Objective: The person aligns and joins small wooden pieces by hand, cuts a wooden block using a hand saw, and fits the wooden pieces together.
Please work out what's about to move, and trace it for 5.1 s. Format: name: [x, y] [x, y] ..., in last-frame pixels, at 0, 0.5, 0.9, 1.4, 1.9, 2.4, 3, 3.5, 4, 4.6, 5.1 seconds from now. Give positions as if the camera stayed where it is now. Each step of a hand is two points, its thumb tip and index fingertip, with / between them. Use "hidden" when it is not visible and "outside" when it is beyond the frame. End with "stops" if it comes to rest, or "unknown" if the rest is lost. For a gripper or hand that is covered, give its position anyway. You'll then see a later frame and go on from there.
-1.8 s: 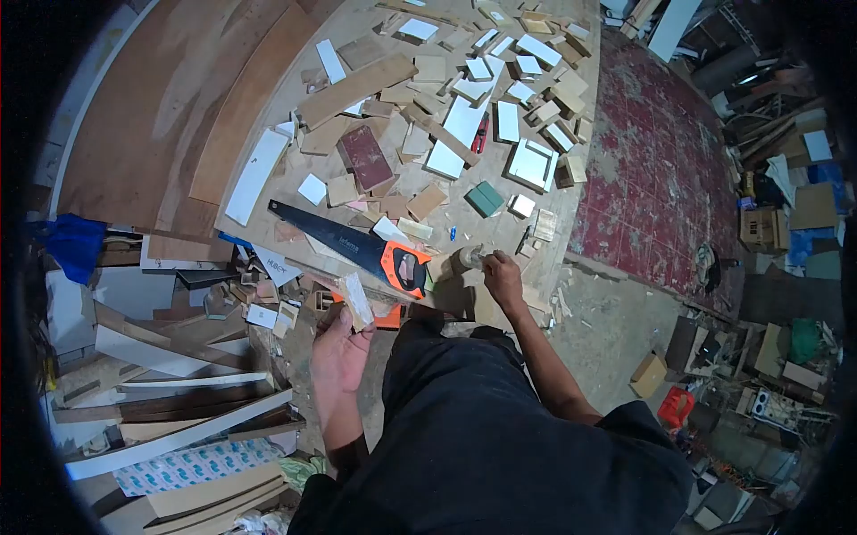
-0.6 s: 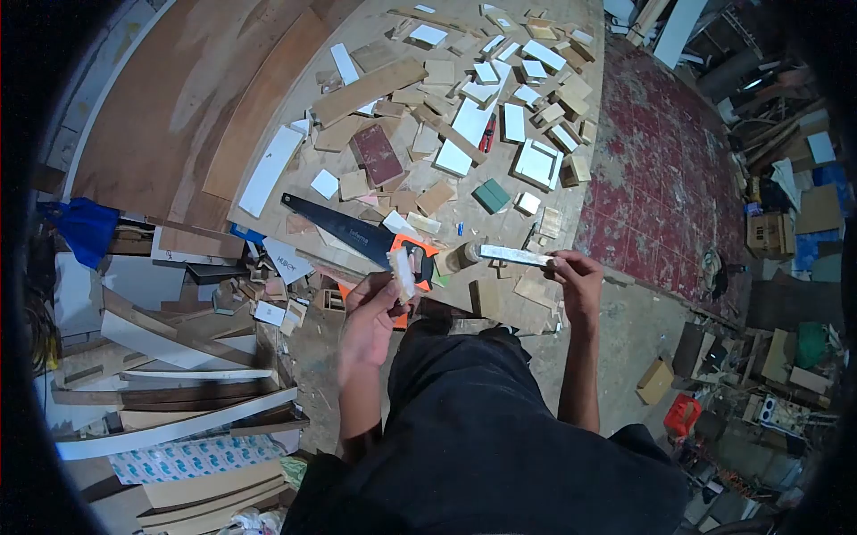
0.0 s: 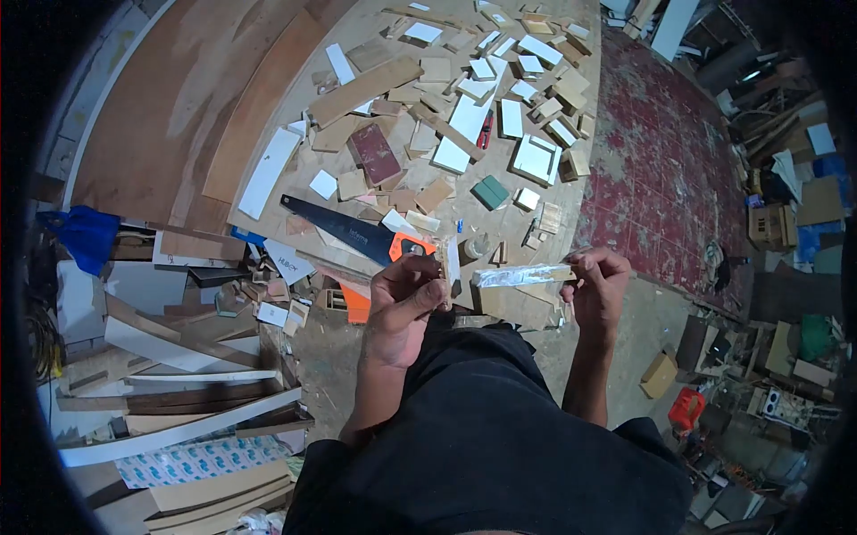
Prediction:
small white-faced plywood piece: [450, 265] [442, 267] [445, 282] [446, 296] [450, 294] [485, 290] [463, 288] [452, 286] [462, 289] [478, 295] [473, 301]
flat glue spreader stick: [525, 276] [508, 294] [506, 303] [506, 329] [552, 315] [540, 312] [514, 312] [508, 309] [527, 295] [525, 286] [524, 273]
left hand: [439, 282]/[435, 266] [424, 285]/[423, 263] [443, 297]/[437, 276] [443, 314]/[432, 291] [435, 311]/[439, 290] [469, 313]/[470, 294] [442, 306]/[445, 286] [431, 299]/[437, 283] [442, 301]/[445, 286] [458, 307]/[467, 291] [459, 308]/[464, 297]
right hand: [585, 258]/[577, 263] [570, 284]/[579, 273] [575, 293]/[589, 289] [572, 316]/[585, 312] [586, 305]/[599, 280] [573, 287]/[562, 288] [562, 284]/[550, 286] [559, 275]/[547, 278] [571, 264]/[557, 265] [560, 259]/[548, 263] [557, 254]/[546, 257]

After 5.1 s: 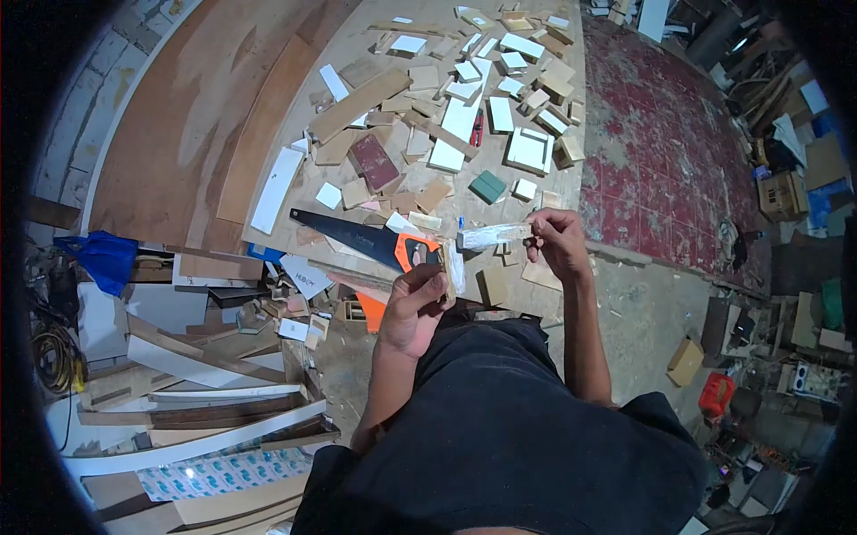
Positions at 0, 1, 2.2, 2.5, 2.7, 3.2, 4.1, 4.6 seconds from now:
small white-faced plywood piece: [453, 270] [382, 266] [396, 269] [429, 268] [434, 268] [440, 276] stops
tan wooden block assembly: [493, 285] [493, 285] [493, 271] [458, 265] [453, 266] [464, 267] [473, 273] [477, 274]
left hand: [438, 277]/[444, 267] [370, 277]/[370, 267] [385, 276]/[385, 266] [427, 274]/[422, 259] [430, 274]/[427, 260] [436, 279]/[434, 268] [435, 290]/[435, 278] [432, 289]/[435, 278]
right hand: [537, 222]/[529, 228] [490, 245]/[501, 237] [491, 289]/[509, 269] [479, 305]/[485, 261] [477, 311]/[478, 261] [488, 312]/[481, 262] [491, 317]/[491, 273] [490, 312]/[505, 279]

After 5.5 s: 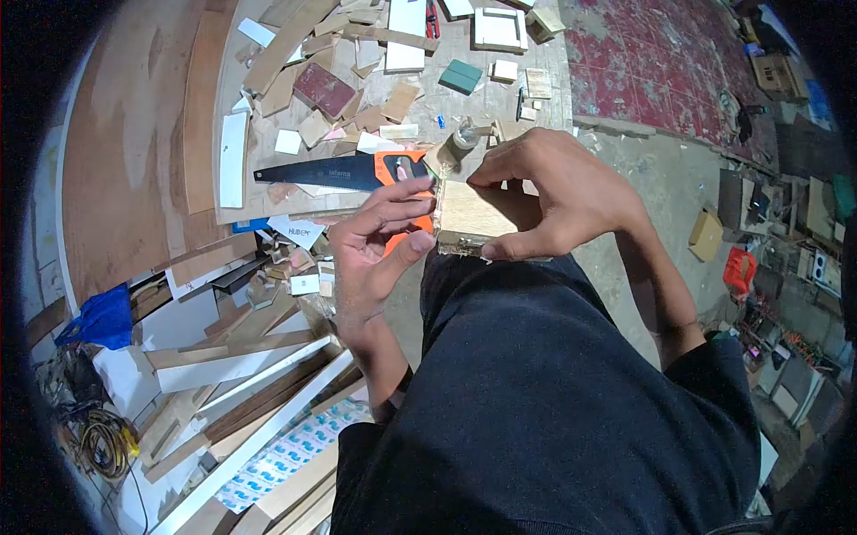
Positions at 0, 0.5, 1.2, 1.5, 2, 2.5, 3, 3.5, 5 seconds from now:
small white-faced plywood piece: [438, 207] [424, 215] [423, 204] [418, 191] [422, 184] [421, 180] [424, 159] [423, 158] [478, 166]
tan wooden block assembly: [483, 217] [471, 221] [470, 208] [467, 202] [470, 196] [469, 191] [475, 176] [477, 178] [506, 201]
left hand: [435, 240]/[428, 203] [422, 245]/[412, 216] [419, 229]/[412, 203] [412, 224]/[407, 192] [416, 220]/[408, 183] [416, 213]/[405, 183] [430, 207]/[411, 170] [445, 203]/[413, 163] [523, 282]/[455, 175]
right hand: [513, 250]/[497, 185] [499, 254]/[489, 191] [495, 242]/[497, 187] [493, 236]/[483, 169] [487, 222]/[513, 181] [487, 217]/[512, 178] [499, 210]/[484, 149] [492, 207]/[474, 154] [531, 239]/[475, 153]

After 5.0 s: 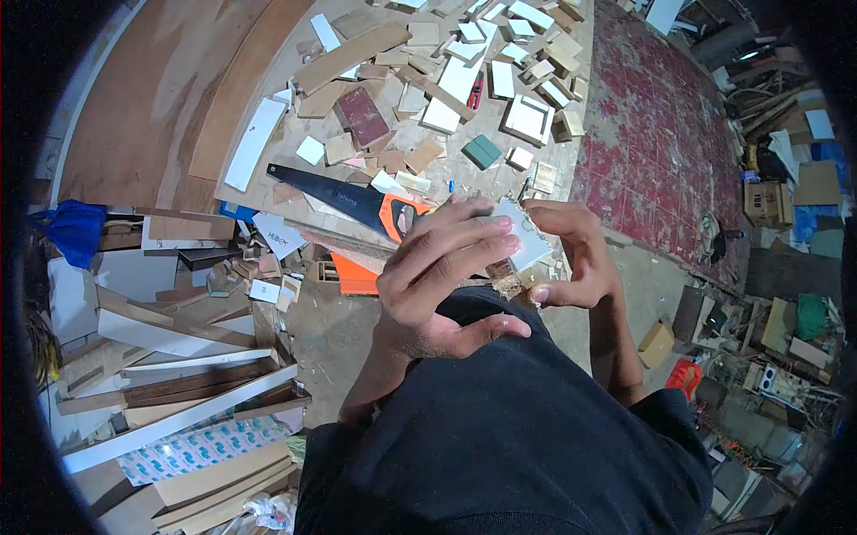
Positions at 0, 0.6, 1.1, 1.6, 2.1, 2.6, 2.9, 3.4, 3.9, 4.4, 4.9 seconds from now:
small white-faced plywood piece: [520, 237] [499, 227] [467, 261] [453, 253] [448, 250] [449, 245] [451, 244] [485, 214] [486, 203] [491, 206] [540, 174]
tan wooden block assembly: [525, 267] [516, 260] [525, 280] [513, 269] [509, 267] [511, 261] [513, 261] [526, 241] [519, 230] [518, 232] [539, 228]
left hand: [531, 324]/[512, 238] [521, 321]/[492, 227] [463, 326]/[462, 218] [450, 310]/[453, 210] [444, 317]/[451, 205] [448, 221]/[453, 191] [451, 229]/[462, 203] [463, 251]/[476, 172] [504, 258]/[483, 194] [482, 248]/[449, 184] [522, 267]/[512, 232]
right hand: [535, 298]/[512, 227] [526, 292]/[510, 227] [530, 309]/[532, 226] [530, 293]/[543, 236] [531, 299]/[525, 224] [534, 294]/[528, 214] [533, 294]/[526, 213] [535, 270]/[555, 232] [527, 251]/[545, 220] [521, 250]/[533, 214] [540, 230]/[530, 204]

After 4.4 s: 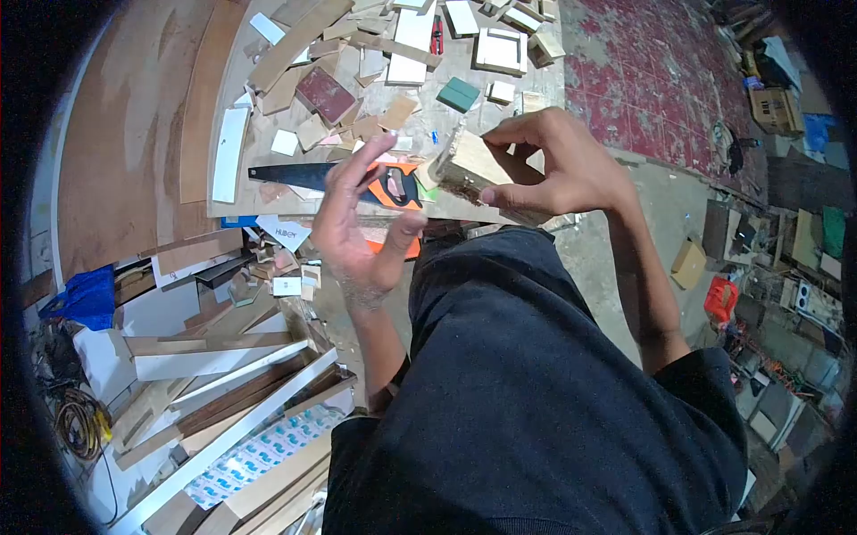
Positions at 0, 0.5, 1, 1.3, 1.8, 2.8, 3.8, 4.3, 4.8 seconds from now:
small white-faced plywood piece: [447, 152] [493, 102] [482, 90] [493, 131] [480, 195] [460, 198] stops
tan wooden block assembly: [486, 175] [508, 165] [496, 156] [503, 159] [494, 201] [479, 200] stops
tiny wooden frame piece: hidden hidden hidden hidden [488, 154] [488, 154] [552, 181] [591, 177] [588, 180]
left hand: [429, 207]/[379, 144] [495, 216]/[481, 175] [486, 202]/[473, 170] [389, 191]/[391, 168] [362, 199]/[371, 182] [458, 221]/[444, 194] [569, 206]/[544, 186] [598, 187]/[592, 182] [590, 187]/[588, 186]
right hand: [493, 195]/[503, 149] [507, 167]/[494, 139] [500, 163]/[486, 122] [505, 180]/[506, 139] [499, 212]/[499, 192] [488, 205]/[489, 177] [556, 174]/[553, 173] [603, 186]/[598, 175] [596, 190]/[593, 179]

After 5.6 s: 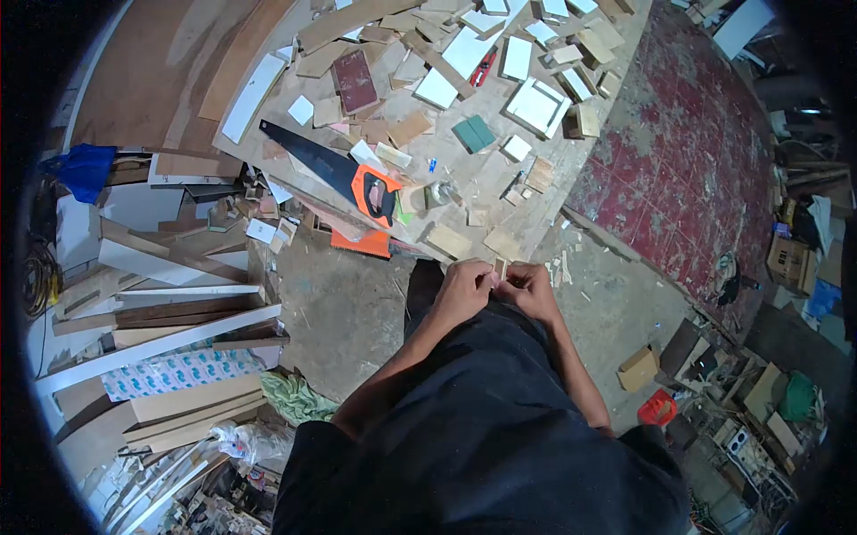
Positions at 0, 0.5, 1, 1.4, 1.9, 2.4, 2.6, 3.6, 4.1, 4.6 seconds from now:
tiny wooden frame piece: [501, 270] [513, 194] [483, 170] [456, 148] [417, 121] [430, 184] [443, 196] [488, 161] stops
thin brown veneer sheet: [375, 131] [375, 131] [360, 134] [348, 137] [316, 148] [290, 185] [300, 191] [353, 265] [309, 259] [289, 265]
left hand: [494, 275]/[491, 273] [380, 229]/[383, 217] [352, 245]/[349, 236] [340, 283]/[335, 277] [311, 214]/[307, 201] [292, 189]/[296, 173] [306, 199]/[312, 185] [359, 261]/[360, 243] [309, 254]/[311, 248] [285, 255]/[288, 250]
right hand: [498, 282]/[500, 283] [492, 180]/[507, 184] [348, 130]/[345, 124] [353, 124]/[351, 118] [341, 110]/[341, 107] [344, 165]/[344, 151] [353, 190]/[362, 173] [391, 264]/[389, 262] [348, 181]/[364, 169] [383, 212]/[378, 201]

